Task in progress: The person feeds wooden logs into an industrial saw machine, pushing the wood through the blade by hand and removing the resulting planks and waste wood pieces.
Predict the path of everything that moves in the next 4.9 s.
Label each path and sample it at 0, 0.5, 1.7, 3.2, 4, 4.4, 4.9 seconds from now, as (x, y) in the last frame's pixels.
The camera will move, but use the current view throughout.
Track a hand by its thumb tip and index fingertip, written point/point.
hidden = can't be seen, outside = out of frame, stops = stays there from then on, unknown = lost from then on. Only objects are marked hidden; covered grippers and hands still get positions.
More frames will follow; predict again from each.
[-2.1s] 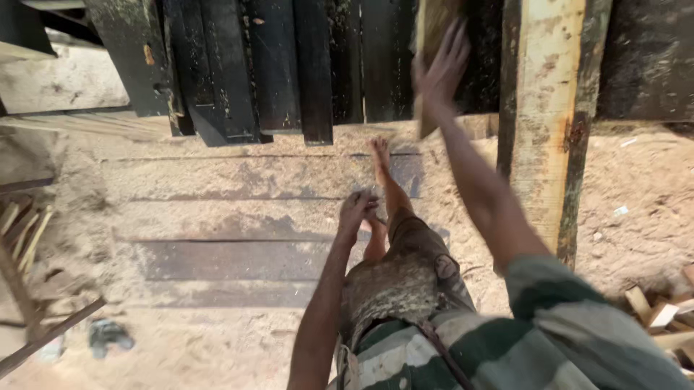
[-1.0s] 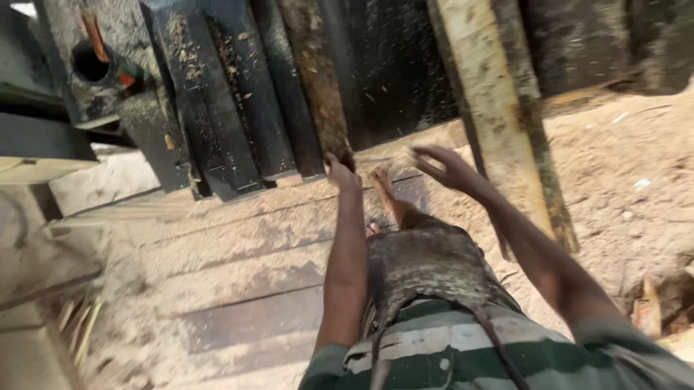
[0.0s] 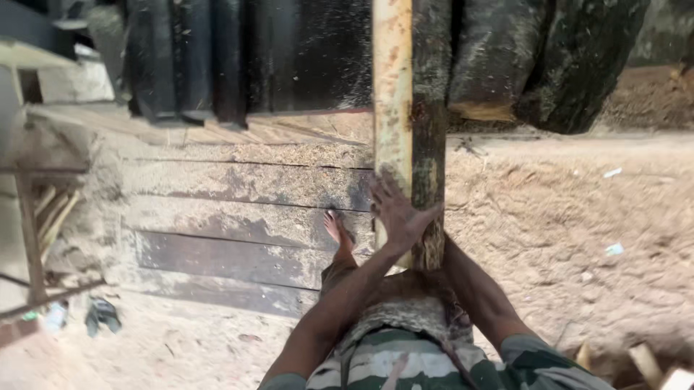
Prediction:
large log with yellow-spotted bark: (411, 130) (402, 132) (303, 136) (319, 172) (328, 168) (327, 166) (314, 151)
left hand: (448, 205)/(382, 168) (392, 207)/(405, 202) (332, 203)/(344, 204) (322, 267)/(331, 265) (335, 264)/(343, 260) (341, 258)/(348, 254) (332, 243)/(339, 238)
right hand: (450, 196)/(396, 180) (446, 212)/(439, 223) (372, 172)/(363, 180) (362, 240)/(361, 240) (373, 234)/(374, 232) (373, 220)/(370, 220) (361, 204)/(358, 202)

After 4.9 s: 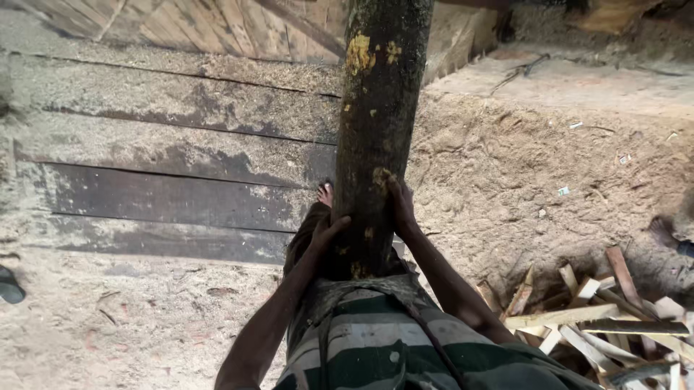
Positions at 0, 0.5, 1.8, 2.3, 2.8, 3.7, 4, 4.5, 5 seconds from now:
large log with yellow-spotted bark: (377, 125) (379, 117) (346, 80) (343, 32) hidden hidden outside outside (418, 85)
narrow black board: hidden (258, 62) (258, 62) (258, 62) (258, 62) (190, 11) outside stops
left hand: (348, 219)/(350, 211) (345, 210)/(347, 198) (348, 133)/(303, 88) (348, 22)/outside (253, 168)/(246, 171) (232, 151)/(230, 147) (219, 151)/(236, 154) (277, 158)/(275, 159) (365, 138)/(363, 126)
right hand: (392, 179)/(380, 173) (394, 166)/(380, 159) (355, 70)/(382, 44) (366, 39)/(394, 24) outside (247, 71)/(269, 43) (348, 33)/(362, 20) outside (371, 166)/(433, 138)

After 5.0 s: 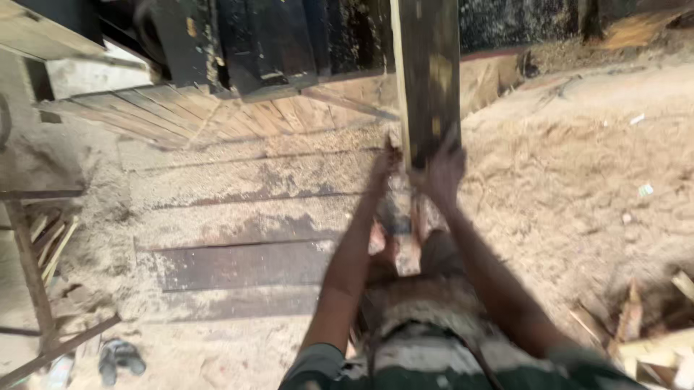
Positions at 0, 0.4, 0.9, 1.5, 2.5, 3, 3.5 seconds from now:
large log with yellow-spotted bark: (428, 81) (417, 153) (407, 171) (389, 167) (395, 145) (368, 141) (334, 167)
left hand: (395, 146)/(393, 138) (391, 228)/(410, 227) (379, 286)/(396, 284) (372, 261)/(388, 261) (369, 250)/(376, 247) (338, 239)/(360, 243) (326, 287)/(307, 257)
right hand: (405, 170)/(460, 128) (435, 210)/(456, 190) (424, 125)/(414, 133) (403, 103)/(416, 105) (410, 85)/(410, 90) (368, 188)/(392, 164) (322, 203)/(361, 173)

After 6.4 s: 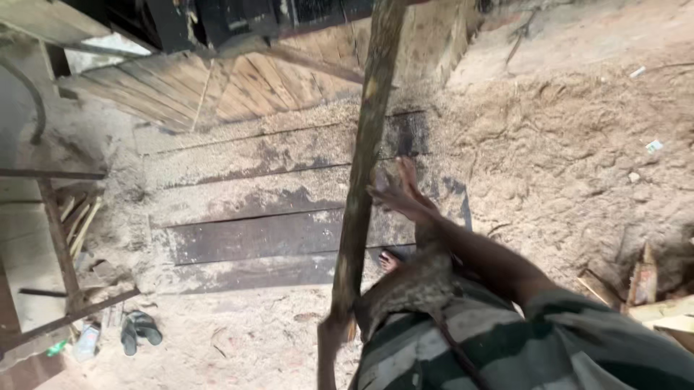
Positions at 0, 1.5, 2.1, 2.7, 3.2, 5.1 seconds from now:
narrow black board: (224, 57) (224, 57) (224, 57) (224, 57) (281, 56) (234, 30)
wide black board: hidden (243, 29) outside (193, 53) (198, 34) (198, 34)
long bark-covered slab: (367, 152) hidden outside outside (365, 22) hidden
left hand: (352, 309)/(349, 306) (270, 76)/(267, 83) (206, 99)/(190, 104) (233, 87)/(217, 90) (286, 104)/(247, 110) (305, 164)/(312, 170)
right hand: (369, 191)/(378, 190) (303, 46)/(306, 45) outside (334, 31)/outside (268, 65)/(276, 41) unknown

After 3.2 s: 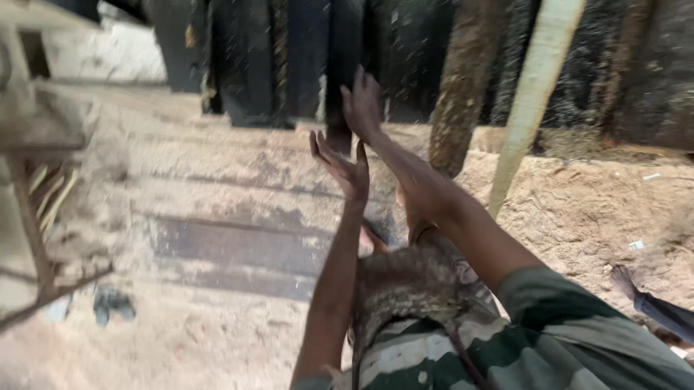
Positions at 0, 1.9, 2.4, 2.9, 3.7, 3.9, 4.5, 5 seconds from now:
long bark-covered slab: (466, 81) hidden hidden (410, 106) (346, 57) hidden hidden hidden
thin tapered pale offcut: (537, 87) (537, 87) (537, 87) (537, 87) (537, 87) (494, 82) (379, 146) (347, 90)
left hand: (365, 148)/(327, 149) (349, 195)/(352, 200) (352, 203)/(355, 205) (396, 219)/(383, 216) (335, 147)/(347, 135) (383, 149)/(386, 151) (322, 270)/(318, 259) (291, 179)/(297, 189)

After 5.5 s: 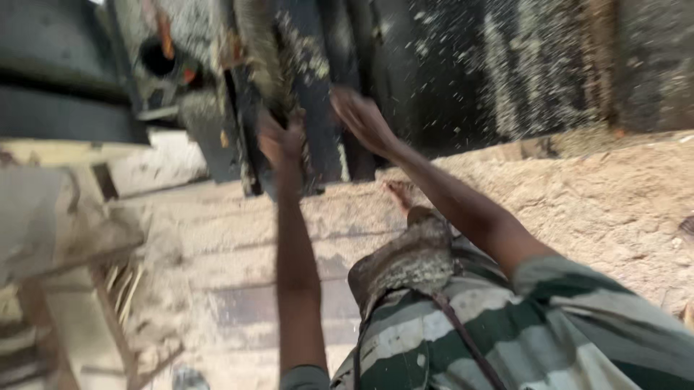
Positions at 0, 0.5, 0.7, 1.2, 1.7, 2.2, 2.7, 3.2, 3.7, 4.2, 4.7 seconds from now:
short plank with yellow knot: hidden (539, 66) (495, 106) (464, 159) (455, 129) (433, 123) (448, 81) (442, 19) (451, 25) (460, 31) (469, 37)
left hand: (296, 110)/(267, 109) (382, 195)/(374, 182) (420, 209)/(415, 194) (488, 245)/(486, 232) (465, 187)/(430, 165) (457, 180)/(438, 167) (464, 149)/(434, 142) (431, 82)/(419, 56) (441, 119)/(420, 104) (444, 188)/(432, 180) (444, 154)/(443, 151)
right hand: (342, 105)/(338, 104) (503, 69)/(567, 39) (476, 97)/(525, 77) (469, 163)/(485, 155) (476, 168)/(487, 137) (456, 193)/(469, 168) (465, 112)/(471, 91) (460, 16)/outside outside (526, 8)/outside (445, 69)/(491, 24)

